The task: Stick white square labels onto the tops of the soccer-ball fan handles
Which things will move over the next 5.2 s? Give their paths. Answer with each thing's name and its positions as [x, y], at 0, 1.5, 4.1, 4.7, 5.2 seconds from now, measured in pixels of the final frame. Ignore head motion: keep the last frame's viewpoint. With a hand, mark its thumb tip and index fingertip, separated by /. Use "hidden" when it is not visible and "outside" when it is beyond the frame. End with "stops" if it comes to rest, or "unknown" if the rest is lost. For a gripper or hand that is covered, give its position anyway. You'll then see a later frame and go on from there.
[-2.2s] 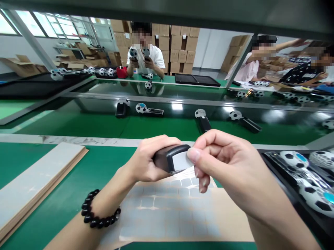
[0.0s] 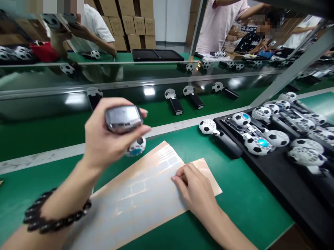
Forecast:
soccer-ball fan with black handle: [127, 127] [49, 164] hidden [185, 86] [185, 86]
soccer-ball fan with black handle: [95, 97] [95, 97] [135, 132] [148, 152] [118, 133]
left hand: [154, 129]/[135, 108] [120, 156]/[105, 139] [137, 150]/[135, 136] [166, 168]/[153, 152] [125, 146]/[104, 128]
right hand: [176, 176]/[175, 176] [63, 164]/[96, 154] [184, 184]/[183, 184] unknown

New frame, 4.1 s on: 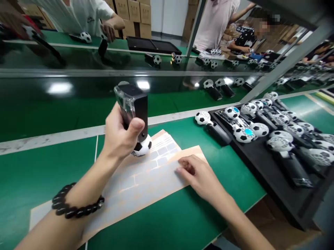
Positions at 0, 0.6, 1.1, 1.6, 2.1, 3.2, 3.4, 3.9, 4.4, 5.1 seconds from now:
soccer-ball fan with black handle: [135, 117] [139, 128] [89, 101] [77, 105] [74, 102] [74, 102] [75, 104] [72, 104] [91, 107] [143, 93]
white square label: hidden hidden [158, 121] [103, 111] [101, 109] [97, 108] [98, 110] [99, 111] [118, 119] [153, 94]
left hand: [148, 121]/[138, 117] [167, 145]/[154, 134] [134, 120]/[113, 105] [128, 117]/[111, 106] [127, 116]/[109, 104] [123, 115]/[108, 106] [123, 113]/[110, 106] [123, 114]/[110, 106] [132, 122]/[119, 109] [142, 110]/[135, 77]

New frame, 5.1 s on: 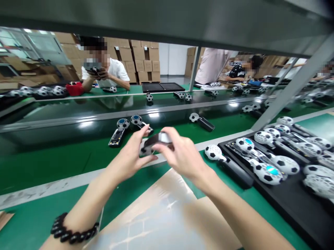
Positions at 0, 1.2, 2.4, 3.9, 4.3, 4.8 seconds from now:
soccer-ball fan with black handle: [156, 144] [202, 167] stops
soccer-ball fan with black handle: [119, 132] hidden [170, 238] [100, 224] [101, 221] [115, 225]
white square label: hidden hidden [201, 225] [129, 208] stops
right hand: [155, 144]/[157, 133] [210, 197]/[209, 190] [200, 214]/[212, 222] [122, 204]/[131, 214] [119, 204]/[127, 212] [114, 209]/[131, 187]

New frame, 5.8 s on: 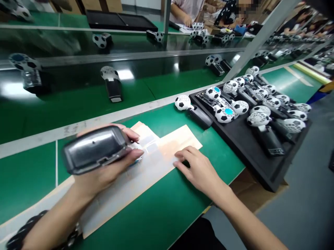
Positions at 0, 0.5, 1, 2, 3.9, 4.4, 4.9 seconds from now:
soccer-ball fan with black handle: [99, 149] [124, 168] hidden hidden [133, 60] stops
soccer-ball fan with black handle: hidden hidden hidden hidden [95, 75] [78, 102] [49, 118]
white square label: hidden hidden [115, 129] [99, 132] [145, 84] hidden hidden
left hand: [141, 147]/[133, 140] [150, 165]/[141, 147] [78, 143]/[56, 118] [50, 135]/[36, 119] [92, 83]/[79, 72] [46, 94]/[23, 82] outside/[8, 74]
right hand: [177, 160]/[175, 161] [177, 162]/[179, 171] unknown

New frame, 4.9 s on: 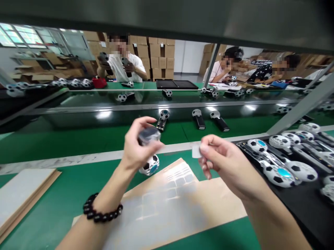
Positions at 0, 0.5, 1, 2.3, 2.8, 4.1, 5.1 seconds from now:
soccer-ball fan with black handle: [149, 144] [149, 155] [150, 156] [158, 154] [160, 118] [201, 117] [201, 117]
soccer-ball fan with black handle: [163, 119] [163, 119] [163, 119] [163, 119] [191, 116] [176, 155] [163, 153]
white square label: [197, 151] [160, 159] [160, 159] [161, 159] hidden [178, 133] hidden
left hand: [155, 135]/[153, 126] [168, 160]/[169, 152] [168, 162]/[170, 153] [168, 165]/[172, 156] [165, 134]/[165, 131] [187, 162]/[180, 153] [169, 158]/[170, 147]
right hand: [198, 146]/[202, 157] [160, 152]/[166, 155] [160, 151]/[166, 156] [152, 157]/[162, 144] [185, 122]/[187, 119] [194, 189]/[194, 187] [171, 150]/[179, 154]

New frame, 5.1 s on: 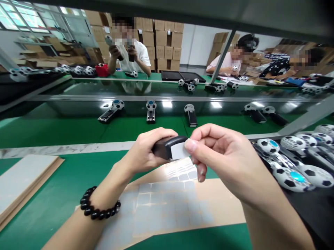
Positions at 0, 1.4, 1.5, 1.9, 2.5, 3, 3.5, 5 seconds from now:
soccer-ball fan with black handle: [169, 148] [167, 149] [168, 146] [161, 118] [170, 117] [183, 116] stops
soccer-ball fan with black handle: [151, 111] [151, 111] [151, 111] [175, 108] [174, 128] [184, 152] [180, 155] [161, 153]
white square label: [180, 151] [169, 150] [168, 147] hidden hidden hidden hidden hidden
white square label: hidden hidden hidden hidden hidden hidden [210, 191] [169, 155]
left hand: [175, 153]/[177, 142] [177, 160]/[177, 141] [176, 160]/[176, 138] [154, 126]/[164, 122] [188, 135]/[174, 120] [178, 145]/[179, 136] [187, 155]/[180, 141] [177, 159]/[175, 144]
right hand: [180, 146]/[190, 151] [169, 145]/[167, 144] [177, 133]/[171, 137] [169, 119]/[171, 115] [199, 173]/[197, 176] [194, 195]/[193, 193] [213, 180]/[215, 192] [170, 150]/[179, 153]

